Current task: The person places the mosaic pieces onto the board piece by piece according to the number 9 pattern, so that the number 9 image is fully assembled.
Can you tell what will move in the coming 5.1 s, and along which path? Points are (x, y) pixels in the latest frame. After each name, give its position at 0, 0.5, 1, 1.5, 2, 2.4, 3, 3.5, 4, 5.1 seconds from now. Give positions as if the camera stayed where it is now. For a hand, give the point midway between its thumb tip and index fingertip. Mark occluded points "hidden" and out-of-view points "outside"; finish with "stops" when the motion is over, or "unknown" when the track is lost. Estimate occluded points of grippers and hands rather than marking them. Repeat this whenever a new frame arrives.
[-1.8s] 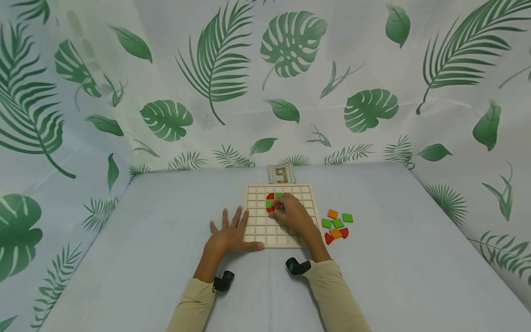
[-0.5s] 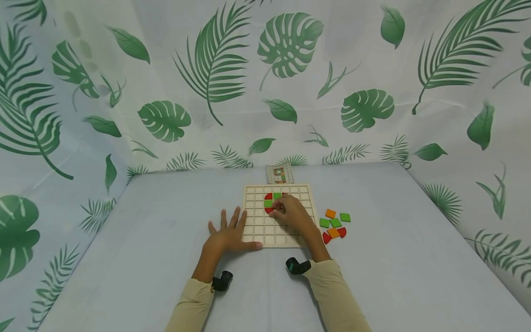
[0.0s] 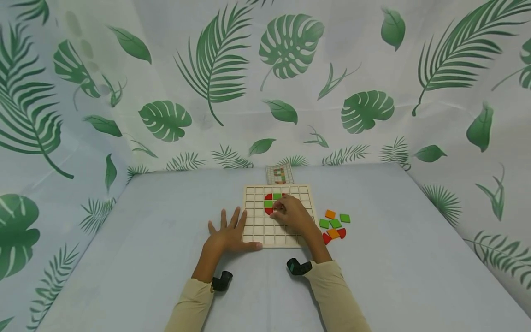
green square tile: (345, 219) (345, 219) (345, 219) (345, 219) hidden hidden hidden (345, 217) (344, 215) (339, 209)
right hand: (280, 212) (283, 211) (290, 207) (304, 204) (322, 204) (332, 206) (344, 212) (351, 217) (351, 216) (347, 210)

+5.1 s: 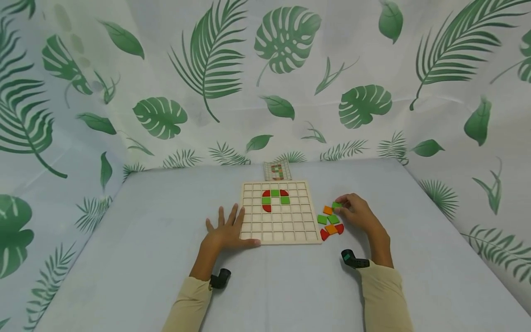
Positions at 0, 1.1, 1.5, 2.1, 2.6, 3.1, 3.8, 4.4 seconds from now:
green square tile: (337, 206) (310, 202) (296, 203) (282, 207) (278, 208) stops
right hand: (344, 206) (317, 202) (304, 204) (290, 207) (286, 208) stops

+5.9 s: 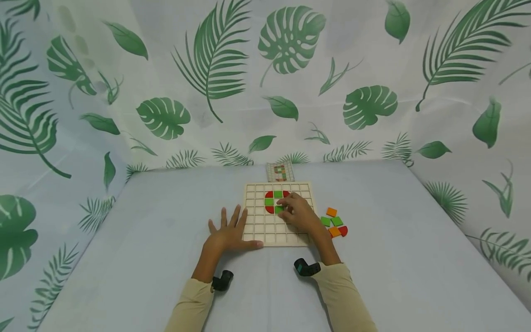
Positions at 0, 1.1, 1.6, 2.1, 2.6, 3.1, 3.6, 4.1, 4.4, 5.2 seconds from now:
orange square tile: (332, 212) (332, 212) (332, 212) (331, 210) (330, 209) (329, 207) (329, 206) (326, 206) (325, 205) (311, 203)
right hand: (286, 209) (320, 201) (335, 203) (338, 210) (337, 208) (337, 208) (337, 208) (334, 207) (332, 206) (318, 204)

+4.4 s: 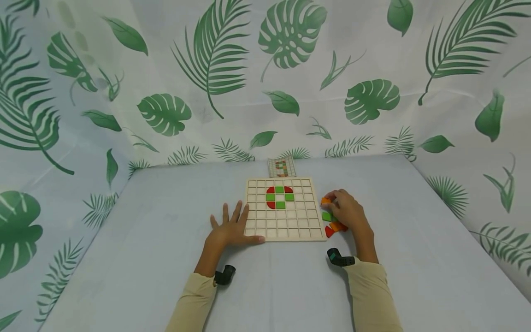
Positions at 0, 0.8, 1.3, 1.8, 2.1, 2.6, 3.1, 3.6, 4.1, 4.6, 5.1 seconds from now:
orange square tile: (326, 201) (312, 199) (305, 202) (298, 202) (295, 203) (292, 204) stops
right hand: (333, 202) (319, 200) (312, 202) (305, 202) (302, 203) (299, 203) stops

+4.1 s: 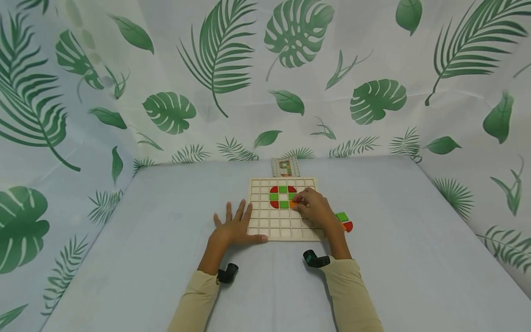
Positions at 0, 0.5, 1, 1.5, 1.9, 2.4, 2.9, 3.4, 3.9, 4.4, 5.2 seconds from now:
right hand: (301, 204) (301, 204) (302, 205) (303, 205) (304, 205) (309, 203) (321, 203) (333, 206) (336, 213) stops

